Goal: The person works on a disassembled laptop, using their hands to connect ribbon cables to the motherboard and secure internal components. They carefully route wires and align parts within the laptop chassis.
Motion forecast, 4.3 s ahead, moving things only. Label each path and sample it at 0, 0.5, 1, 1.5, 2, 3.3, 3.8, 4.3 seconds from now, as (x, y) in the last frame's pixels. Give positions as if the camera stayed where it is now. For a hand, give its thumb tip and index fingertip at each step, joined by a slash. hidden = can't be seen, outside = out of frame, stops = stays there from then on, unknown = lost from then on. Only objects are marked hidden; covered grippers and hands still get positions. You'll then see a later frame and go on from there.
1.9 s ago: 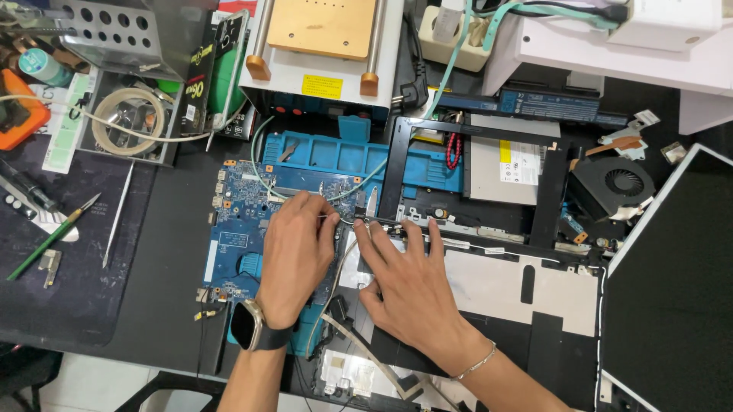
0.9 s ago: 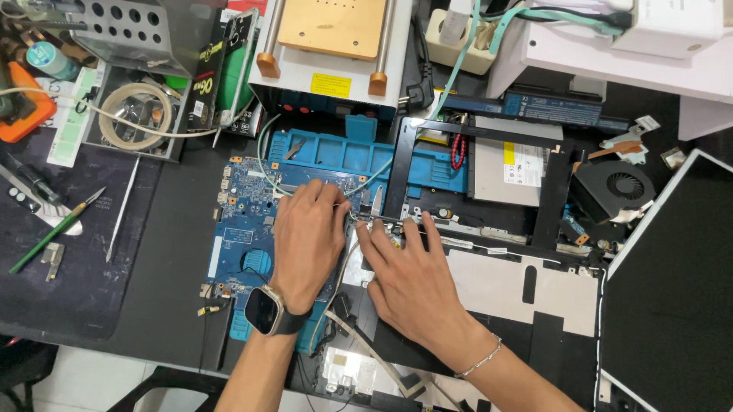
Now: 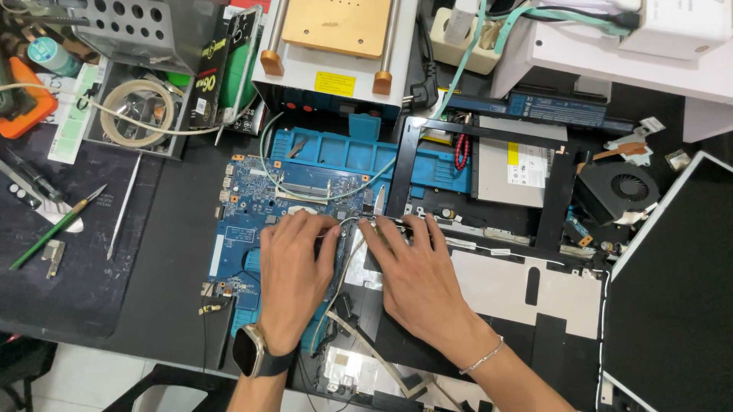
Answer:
left hand: (337, 231)/(334, 226) (336, 231)/(336, 228) (338, 237)/(339, 231) (348, 239)/(348, 225) (345, 244)/(348, 221) (346, 254)/(348, 237) (343, 266)/(345, 246) (328, 271)/(331, 255)

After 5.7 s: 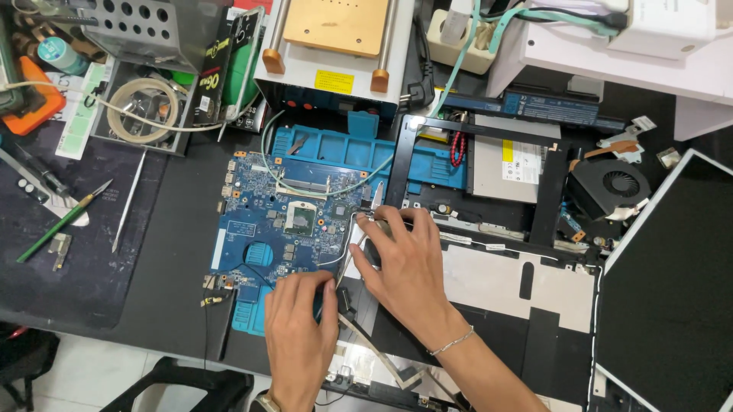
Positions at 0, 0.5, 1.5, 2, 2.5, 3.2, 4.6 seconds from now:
left hand: (331, 287)/(326, 278) (334, 286)/(337, 263) (331, 289)/(332, 273) (329, 285)/(324, 275) stops
right hand: (356, 248)/(361, 219) (351, 248)/(360, 220) (350, 253)/(360, 218) (349, 262)/(360, 218) (345, 259)/(359, 217) (345, 254)/(360, 218) (378, 291)/(380, 246)

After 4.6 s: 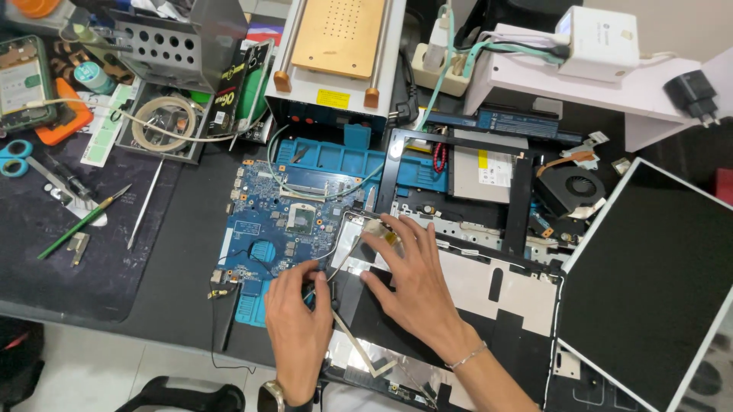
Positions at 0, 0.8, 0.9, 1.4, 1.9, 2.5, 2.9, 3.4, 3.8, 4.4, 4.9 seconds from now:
black laptop lid with foil lining: (456, 309) (435, 319) (436, 317) (436, 317) (435, 316) (436, 318) (439, 319) (433, 323) (431, 319) (432, 315) (434, 311)
thin white antenna wire: (337, 237) (337, 237) (337, 237) (337, 237) (337, 237) (337, 237) (337, 237) (337, 233) (342, 228) (350, 201) (357, 196)
thin black antenna wire: (235, 367) (235, 367) (235, 367) (235, 367) (235, 367) (287, 330) (238, 377) (238, 377) (238, 377) (243, 348) (229, 298)
left hand: (321, 277)/(314, 266) (293, 304)/(300, 287) (291, 308)/(298, 291) (275, 324)/(279, 308) (255, 340)/(250, 325) (288, 341)/(281, 339) (317, 285)/(305, 271) (332, 258)/(322, 261) (330, 244)/(323, 243) (336, 186)/(333, 190) (325, 175)/(324, 179)
right hand: (364, 276)/(365, 236) (479, 330)/(483, 288) (479, 330)/(482, 288) (480, 330)/(484, 287) (481, 328)/(486, 285) (481, 328)/(486, 284) (488, 329)/(494, 286) (487, 320)/(498, 280) (487, 318)/(499, 278) (484, 313)/(499, 272) (485, 311)/(499, 269)

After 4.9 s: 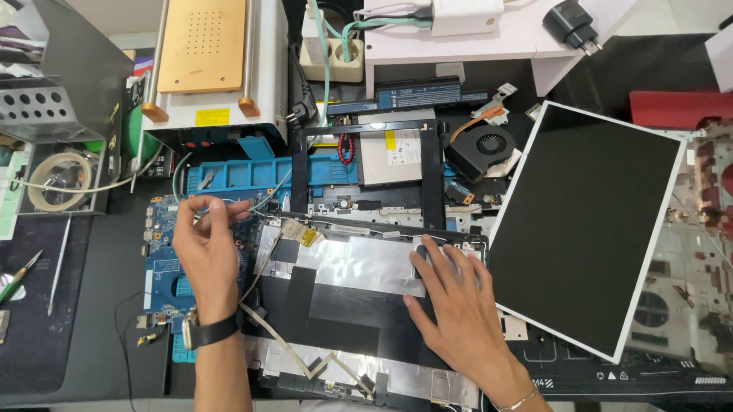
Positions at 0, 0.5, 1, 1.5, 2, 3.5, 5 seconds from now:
black laptop lid with foil lining: (366, 309) (366, 310) (363, 312) (362, 315) (367, 313) (384, 280) (384, 280)
gray display cable with gold connector: (260, 322) (260, 322) (260, 322) (260, 322) (260, 322) (301, 326) (384, 308)
thin white antenna wire: (259, 213) (248, 216) (244, 221) stops
thin black antenna wire: (124, 349) (117, 359) (114, 352) (201, 331) (115, 338) (190, 363) (194, 326)
left hand: (217, 201)/(220, 204) (202, 208)/(209, 211) (195, 249)/(193, 252) (153, 314)/(145, 307) (85, 346)/(84, 338) (146, 368)/(112, 344) (280, 383)/(265, 366)
right hand: (409, 300)/(416, 254) (407, 299)/(413, 252) (405, 302)/(412, 253) (407, 301)/(412, 255) (408, 300)/(413, 252) (348, 390)/(348, 351) (487, 317)/(478, 326)

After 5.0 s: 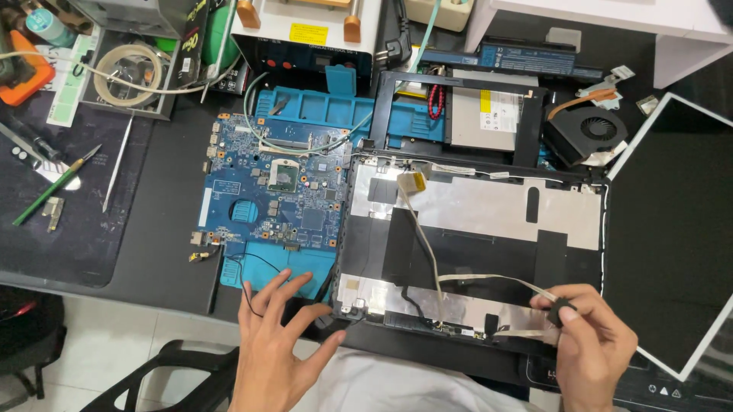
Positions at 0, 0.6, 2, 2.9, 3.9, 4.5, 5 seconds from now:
black laptop lid with foil lining: (471, 247) (471, 247) (492, 234) (501, 229) (501, 235) (496, 242) (497, 252)
gray display cable with gold connector: (440, 278) (485, 262) (446, 246) stops
thin black antenna wire: (258, 259) (261, 259) (266, 277) (273, 249) (283, 245) (290, 245) (307, 265)
left hand: (338, 333)/(325, 313) (332, 331)/(325, 322) (343, 294)/(342, 288) (347, 277)/(348, 272) (357, 282)/(357, 277) (373, 270)/(365, 260) (388, 226)/(366, 207)
right hand: (564, 310)/(552, 316) (570, 285)/(586, 257) (397, 313)/(391, 295) (402, 317)/(371, 289) (406, 318)/(371, 294) (455, 313)/(450, 283) (614, 230)/(646, 201)

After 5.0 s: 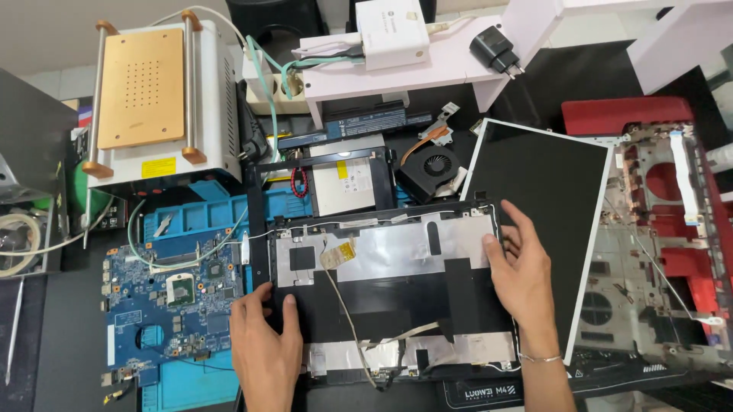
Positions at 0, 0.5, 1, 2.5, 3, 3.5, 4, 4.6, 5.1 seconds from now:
black laptop lid with foil lining: (392, 292) (415, 254) (416, 239) (423, 221) (421, 218) stops
thin black antenna wire: (212, 366) hidden hidden (197, 227) (197, 228) (193, 240) (187, 243) stops
left hand: (289, 300)/(266, 287) (291, 261)/(280, 252) (321, 233)/(303, 238) (305, 312)/(304, 309) (309, 309)/(306, 302) (305, 312)/(302, 308) (304, 311)/(301, 306) (310, 311)/(305, 308) (305, 316)/(302, 312)
right hand: (485, 239)/(504, 205) (521, 193)/(528, 164) (486, 174)/(508, 134) (337, 320)/(332, 309) (336, 317)/(334, 308) (337, 316)/(333, 306) (335, 315)/(334, 306) (329, 315)/(332, 305) (340, 312)/(333, 306)

